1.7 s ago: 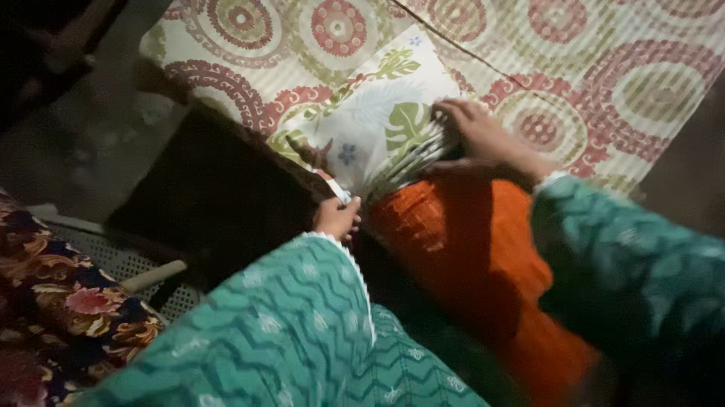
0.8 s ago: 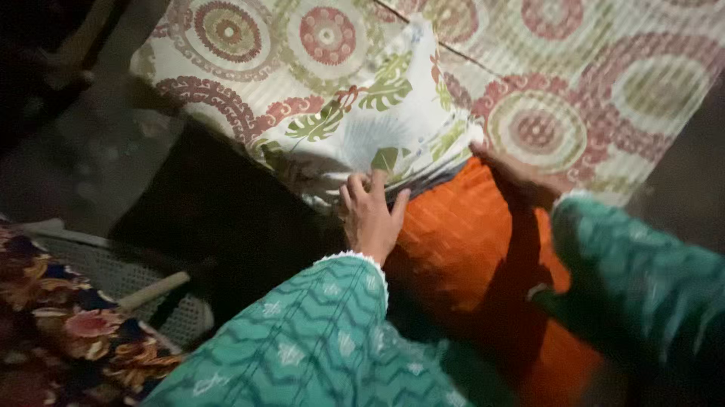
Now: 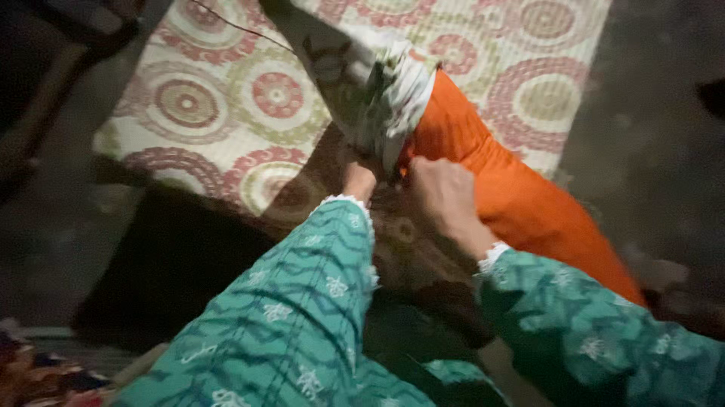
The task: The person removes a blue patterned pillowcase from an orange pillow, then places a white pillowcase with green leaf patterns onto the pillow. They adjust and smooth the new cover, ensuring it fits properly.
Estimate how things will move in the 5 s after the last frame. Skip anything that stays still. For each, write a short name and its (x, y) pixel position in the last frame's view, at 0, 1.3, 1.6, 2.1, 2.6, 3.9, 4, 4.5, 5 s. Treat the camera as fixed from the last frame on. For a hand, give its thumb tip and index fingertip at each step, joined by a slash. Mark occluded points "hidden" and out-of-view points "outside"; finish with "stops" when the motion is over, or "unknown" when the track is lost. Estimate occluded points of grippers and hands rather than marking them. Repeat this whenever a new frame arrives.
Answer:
orange pillow: (493, 198) (414, 227) (414, 227) (406, 231) (414, 230) (388, 233) (387, 231) (365, 228) (369, 226)
white leaf-patterned pillowcase: (362, 79) (301, 153) (307, 159) (299, 153) (309, 158) (273, 148) (278, 145) (280, 134) (279, 138)
left hand: (368, 171)/(366, 171) (341, 196)/(343, 182) (343, 203)/(349, 189) (375, 171)/(357, 137) (394, 179)/(379, 174) (343, 138)/(335, 137) (331, 137)/(328, 139) (314, 143)/(324, 140) (331, 127)/(322, 135)
right hand: (409, 178)/(421, 183) (396, 142)/(413, 148) (374, 118)/(385, 134) (409, 152)/(407, 155) (381, 135)/(390, 153) (389, 182)/(399, 175) (389, 179)/(398, 176) (344, 145)/(351, 150) (382, 144)/(384, 153)

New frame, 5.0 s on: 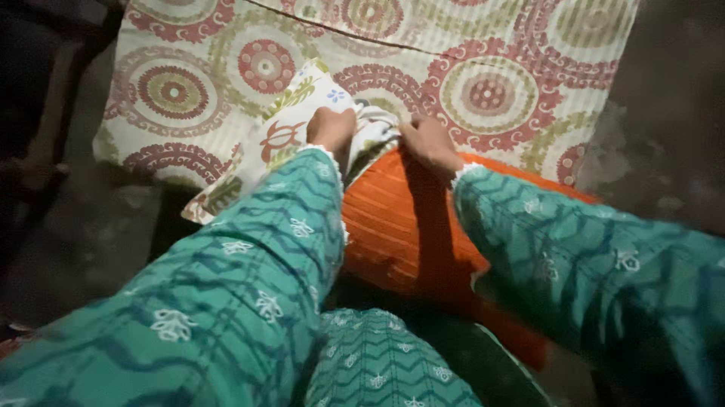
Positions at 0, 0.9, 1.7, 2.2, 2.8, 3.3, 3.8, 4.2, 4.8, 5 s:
orange pillow: (402, 215) (415, 202) (447, 200) (435, 167) (405, 164) (437, 149) (449, 154) (446, 169) (437, 182) (428, 188)
white leaf-patterned pillowcase: (297, 136) (304, 132) (354, 81) (424, 13) (429, 35) (451, 16) (456, 13) (460, 29) (444, 57) (429, 71)
left hand: (350, 116)/(341, 126) (408, 130)/(403, 128) (478, 102)/(465, 114) (463, 117)/(458, 86) (357, 121)/(322, 128) (399, 118)/(385, 113) (431, 118)/(417, 115) (415, 105)/(403, 93) (355, 135)/(365, 149) (342, 167)/(356, 174)
right hand: (406, 126)/(409, 135) (452, 147)/(462, 154) (458, 143)/(442, 149) (453, 120)/(443, 129) (438, 131)/(436, 108) (459, 83)/(459, 61) (470, 51)/(474, 51) (434, 97)/(444, 82) (428, 135)/(450, 113) (452, 147)/(472, 126)

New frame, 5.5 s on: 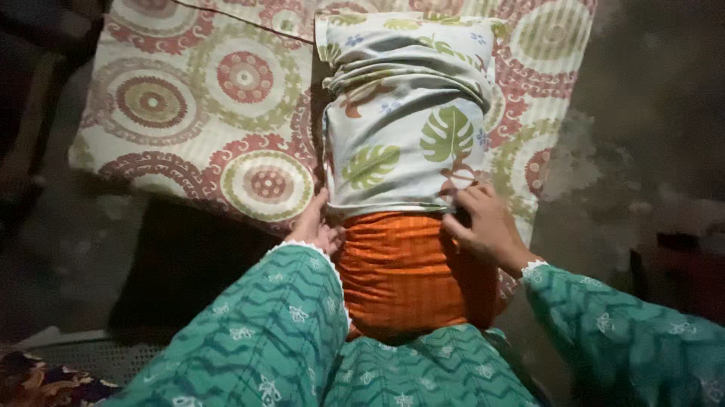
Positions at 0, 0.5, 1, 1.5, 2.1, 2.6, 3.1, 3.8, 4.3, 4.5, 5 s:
orange pillow: (408, 232) (420, 225) (405, 205) (368, 162) (363, 188) (356, 196) (342, 209) (348, 217) (347, 250) (353, 285) (347, 269)
white leaf-patterned pillowcase: (406, 113) (411, 106) (397, 69) (359, 49) (339, 66) (334, 71) (323, 83) (335, 90) (338, 124) (338, 144) (338, 126)
left hand: (323, 192)/(335, 204) (348, 199)/(340, 191) (339, 202)/(346, 208) (301, 186)/(302, 180) (336, 144)/(346, 127) (330, 123)/(330, 117) (331, 167)/(320, 145) (268, 165)/(272, 128) (255, 248)/(264, 218) (264, 273)/(274, 247) (270, 146)/(261, 150)
right hand: (449, 216)/(456, 205) (476, 166)/(457, 174) (438, 135)/(433, 140) (312, 157)/(324, 153) (400, 123)/(406, 118) (383, 140)/(387, 122) (364, 171)/(371, 159) (419, 185)/(425, 163) (421, 215)/(417, 211) (427, 255)/(429, 237) (420, 153)/(421, 157)

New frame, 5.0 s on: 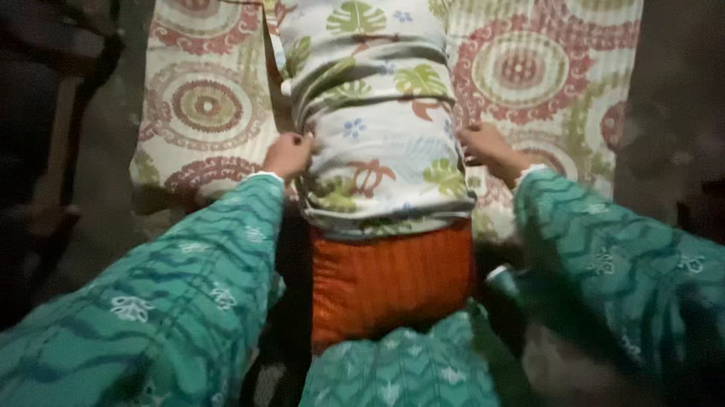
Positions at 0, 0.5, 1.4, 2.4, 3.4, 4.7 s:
orange pillow: (391, 254) (391, 273) (390, 285) (423, 263) (389, 189) (398, 204)
white leaf-patterned pillowcase: (374, 113) (379, 123) (372, 144) (395, 93) (354, 68) (329, 98)
left hand: (310, 138)/(300, 143) (307, 219)/(308, 212) (311, 211)/(305, 213) (341, 167)/(350, 159) (341, 121)/(341, 116) (379, 168)/(375, 146)
right hand: (459, 134)/(459, 138) (477, 198)/(476, 206) (443, 195)/(452, 188) (403, 136)/(412, 144) (410, 122)/(407, 118) (424, 149)/(431, 141)

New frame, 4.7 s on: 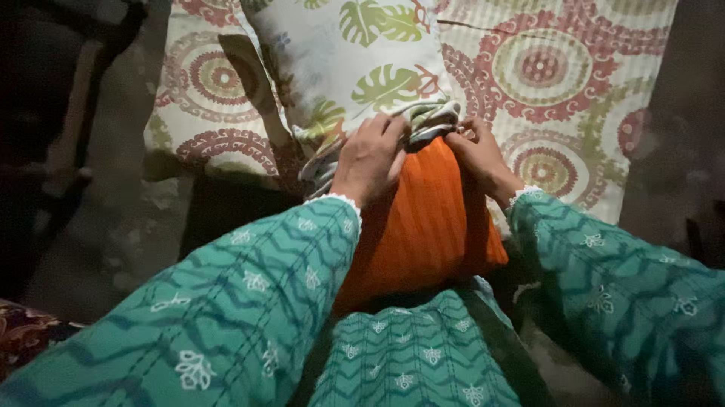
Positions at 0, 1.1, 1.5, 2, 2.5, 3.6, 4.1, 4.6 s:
orange pillow: (417, 192) (400, 227) (406, 248) (415, 245) (360, 210) (396, 228) (393, 198) (464, 174)
white leaf-patterned pillowcase: (357, 74) (324, 92) (332, 99) (339, 98) (349, 93) (363, 96) (375, 85) (393, 51)
left hand: (404, 153)/(403, 129) (415, 161)/(420, 156) (419, 184)/(420, 178) (421, 192)/(410, 176) (415, 194)/(419, 188) (389, 182)/(374, 159) (315, 196)/(330, 196) (421, 161)/(434, 156)
right hand: (449, 137)/(455, 130) (447, 189)/(453, 189) (442, 168)/(439, 176) (442, 175)/(443, 179) (454, 199)/(454, 207) (469, 203)/(477, 209) (381, 229)/(419, 188) (504, 189)/(512, 166)

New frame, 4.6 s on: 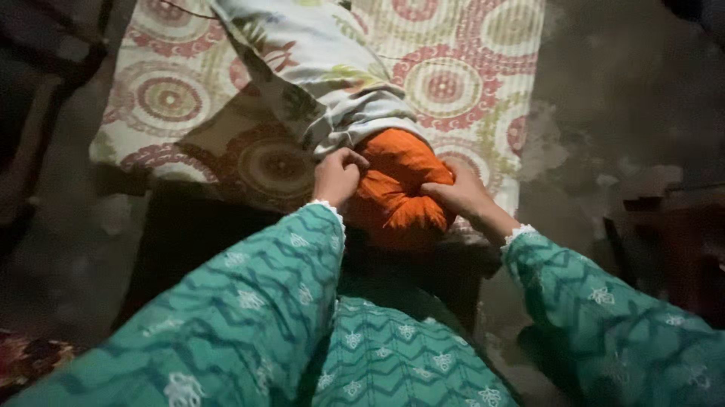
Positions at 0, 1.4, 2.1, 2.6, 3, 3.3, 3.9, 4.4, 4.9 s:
orange pillow: (391, 175) (376, 175) (414, 176) (378, 211) (377, 210) (377, 204) (439, 158) (442, 190) (445, 204)
white leaf-patterned pillowcase: (317, 68) (307, 68) (341, 91) (333, 109) (332, 118) (331, 116) (334, 144) (327, 132) (300, 136)
left hand: (352, 165)/(364, 160) (317, 129)/(320, 126) (401, 224)/(397, 214) (332, 237)/(327, 213) (330, 228)/(322, 215) (332, 213)/(327, 208) (394, 207)/(398, 211) (412, 234)/(401, 230) (432, 195)/(432, 195)
right hand: (425, 185)/(432, 166) (408, 191)/(421, 165) (392, 170)/(421, 146) (374, 185)/(373, 179) (384, 217)/(410, 229) (388, 210)/(391, 227) (395, 161)/(391, 147) (435, 208)/(436, 218) (442, 211)/(437, 215)

